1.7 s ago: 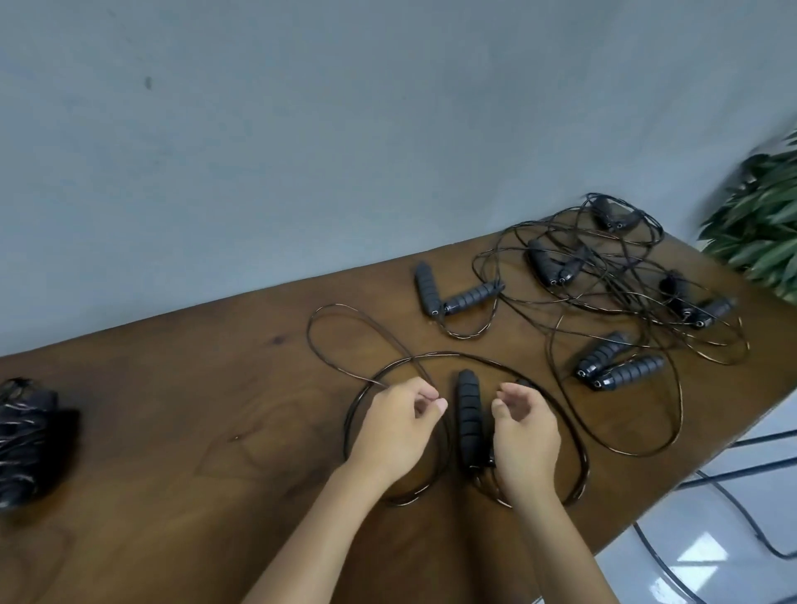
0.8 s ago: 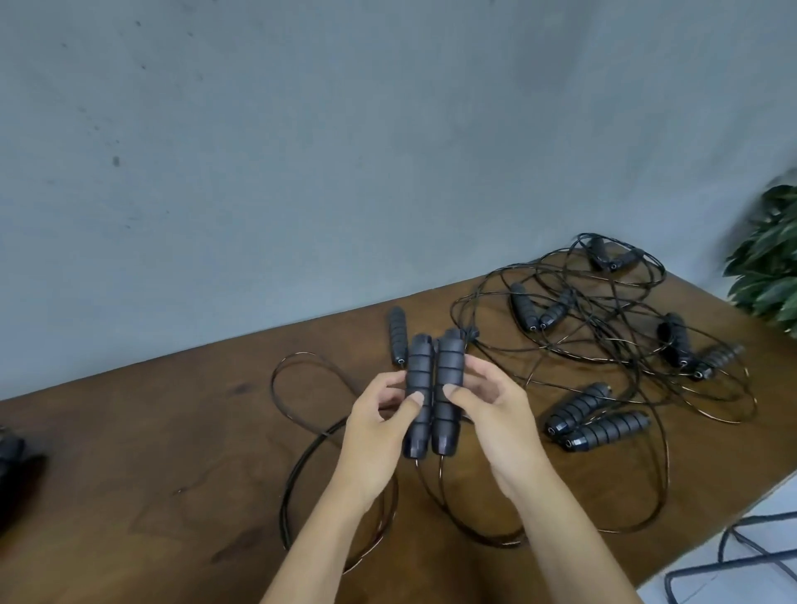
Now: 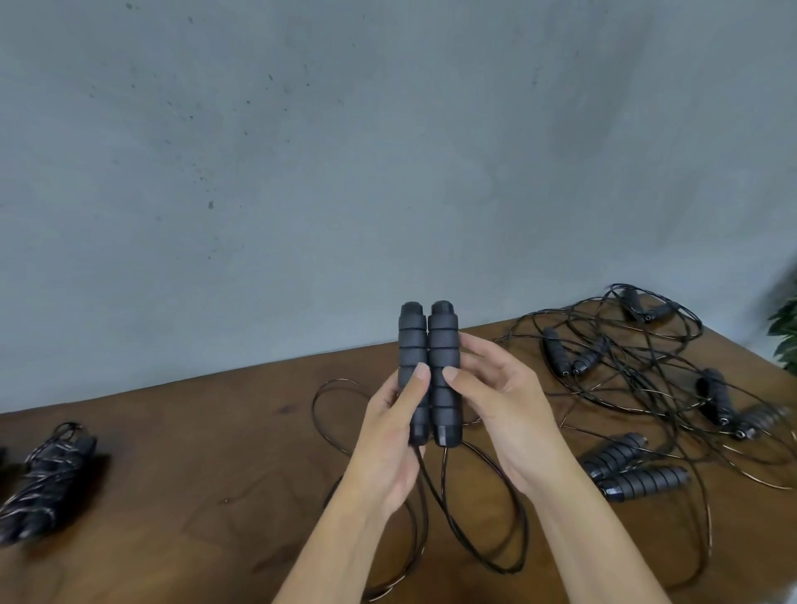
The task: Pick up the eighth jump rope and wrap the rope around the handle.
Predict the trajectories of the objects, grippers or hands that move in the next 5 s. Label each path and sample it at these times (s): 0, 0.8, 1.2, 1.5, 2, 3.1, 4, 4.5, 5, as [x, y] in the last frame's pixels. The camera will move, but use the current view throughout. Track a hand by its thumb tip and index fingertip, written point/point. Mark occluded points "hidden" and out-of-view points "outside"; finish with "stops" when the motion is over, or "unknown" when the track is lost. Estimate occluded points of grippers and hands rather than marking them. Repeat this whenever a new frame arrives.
black jump rope with foam handles: [430, 372] [426, 380] [409, 365] [406, 361] [308, 301] [382, 361] [408, 389] [397, 372] [320, 336]
left hand: [424, 367]/[439, 355] [444, 383]/[458, 377] [437, 385]/[454, 390] [440, 386]/[453, 392] [348, 316]/[360, 327] [366, 348]/[411, 388] [407, 434]/[387, 438] [397, 412]/[380, 421] [348, 353]/[350, 356]
right hand: [449, 372]/[451, 335] [409, 325]/[399, 325] [388, 316]/[382, 314] [380, 318]/[375, 314] [345, 412]/[333, 416] [352, 342]/[353, 312] [367, 360]/[379, 354] [363, 342]/[366, 345] [356, 366]/[359, 393]

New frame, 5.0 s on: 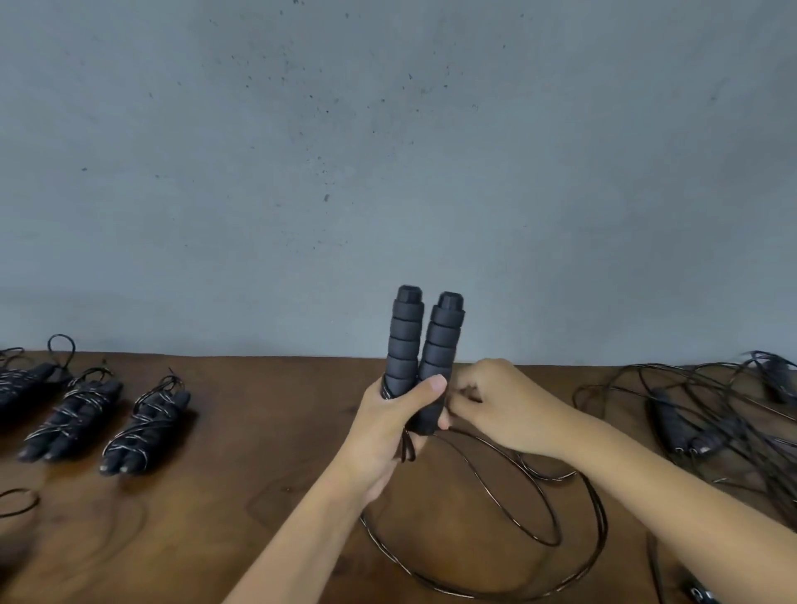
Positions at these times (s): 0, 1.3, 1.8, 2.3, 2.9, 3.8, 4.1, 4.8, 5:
black jump rope with foam handles: [421, 357] [430, 367] [454, 425] [473, 413] [418, 350] [391, 362] [419, 392] [449, 385] [437, 370]
left hand: [448, 383]/[446, 385] [423, 371]/[423, 420] [439, 384]/[451, 450] [469, 434]/[452, 440] [443, 369]/[448, 377] [414, 382]/[399, 387] [443, 410]/[424, 419] [455, 425]/[433, 420] [440, 402]/[432, 411]
right hand: [449, 397]/[452, 430] [436, 412]/[445, 434] [430, 383]/[443, 367] [450, 364]/[455, 363] [452, 364]/[450, 388] [448, 391]/[447, 396] [440, 366]/[429, 378] [460, 345]/[459, 347] [466, 359]/[449, 368]

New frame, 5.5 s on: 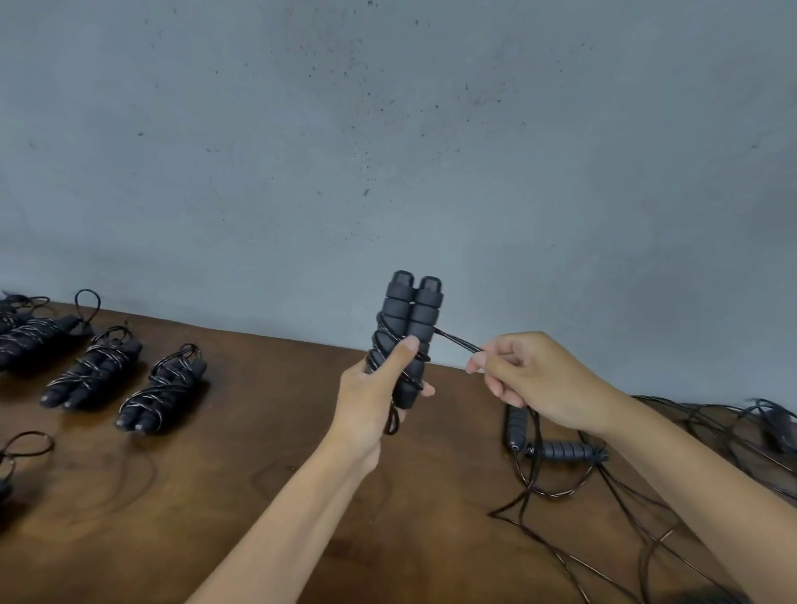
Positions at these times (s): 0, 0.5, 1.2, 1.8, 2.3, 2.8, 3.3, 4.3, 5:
black jump rope with foam handles: [405, 336] [374, 333] [467, 404] [470, 395] [437, 369] [423, 372] [470, 415] [426, 367] [469, 399]
left hand: [412, 339]/[418, 356] [390, 336]/[388, 354] [470, 426]/[426, 423] [470, 424]/[460, 427] [449, 366]/[448, 385] [436, 379]/[427, 399] [478, 446]/[439, 445] [434, 373]/[438, 389] [481, 427]/[441, 429]
right hand: [476, 355]/[471, 380] [468, 375]/[485, 413] [506, 334]/[502, 345] [511, 372]/[507, 393] [506, 368]/[509, 391] [527, 348]/[512, 356] [496, 329]/[493, 331] [505, 362]/[490, 370] [498, 364]/[486, 365]

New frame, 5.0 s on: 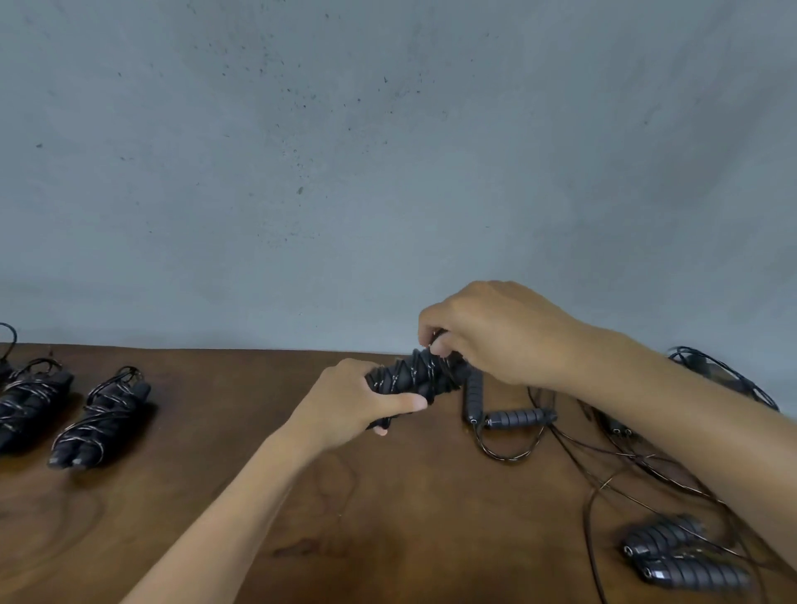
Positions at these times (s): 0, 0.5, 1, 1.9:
black jump rope with foam handles: [413, 377] [440, 391] [446, 396] [370, 336]
left hand: [428, 403]/[392, 411] [442, 419]/[403, 383] [443, 408]/[418, 366] [394, 343]/[394, 373]
right hand: [435, 340]/[424, 343] [438, 360]/[440, 351] [445, 367]/[444, 368] [410, 357]/[393, 385]

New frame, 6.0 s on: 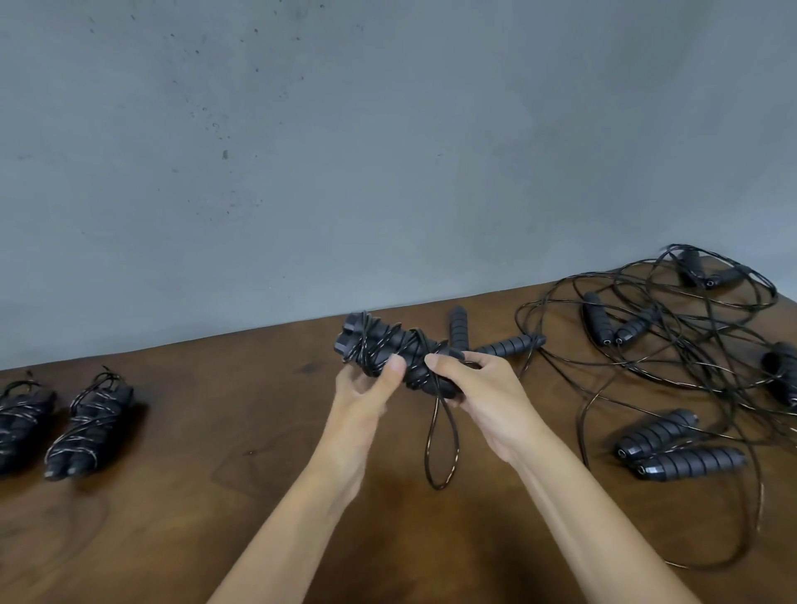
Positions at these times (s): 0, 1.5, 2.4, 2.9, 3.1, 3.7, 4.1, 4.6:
black jump rope with foam handles: [398, 355] [205, 418] [105, 438] [78, 442] [79, 446] [95, 438] [120, 434] [122, 442]
left hand: [417, 350]/[392, 357] [285, 380]/[291, 359] [187, 379]/[206, 379] [144, 358]/[185, 386] [145, 370]/[195, 386] [151, 361]/[170, 386] [167, 368]/[174, 398] [173, 382]/[168, 416]
right hand: [424, 358]/[423, 366] [234, 346]/[254, 356] [176, 357]/[210, 384] [159, 324]/[199, 372] [168, 322]/[199, 375] [246, 311]/[257, 324] [219, 325]/[242, 332] [226, 369]/[237, 303]

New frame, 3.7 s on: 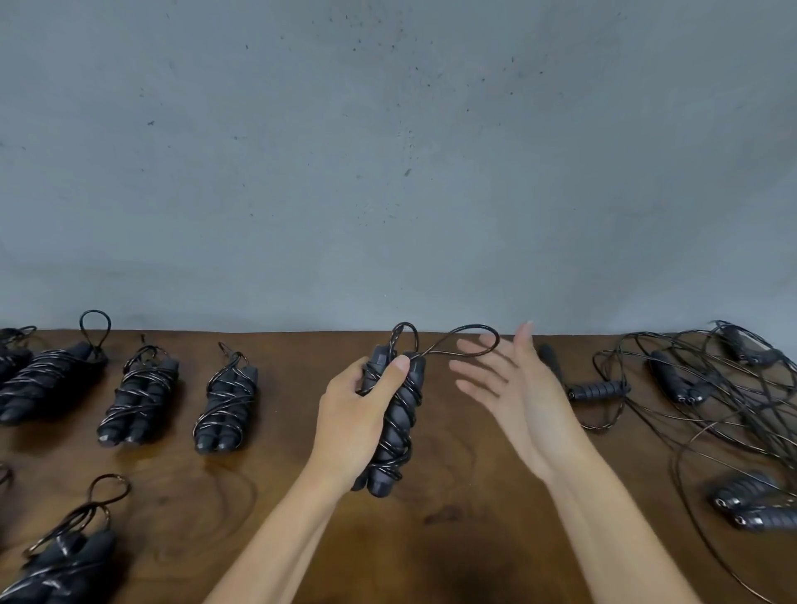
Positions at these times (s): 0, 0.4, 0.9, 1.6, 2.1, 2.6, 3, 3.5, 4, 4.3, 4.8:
black jump rope with foam handles: [392, 421] [406, 420] [399, 427] [400, 434] [396, 440] [391, 446] [365, 442] [287, 506] [181, 598] [182, 599] outside
left hand: [401, 356]/[401, 381] [420, 365]/[405, 393] [412, 378]/[395, 408] [422, 383]/[394, 411] [431, 394]/[409, 409] [426, 401]/[403, 419] [389, 385]/[374, 415] [311, 433]/[289, 470] [199, 523]/[176, 560] [197, 534]/[171, 547] [234, 484]/[195, 481]
right hand: [521, 328]/[476, 337] [463, 333]/[463, 342] [456, 373]/[471, 316] [465, 383]/[438, 317] [421, 356]/[420, 374] [429, 331]/[425, 351] [429, 321]/[419, 327] [356, 369]/[343, 376] [285, 451]/[269, 454] [273, 469]/[257, 475] [306, 463]/[290, 465]

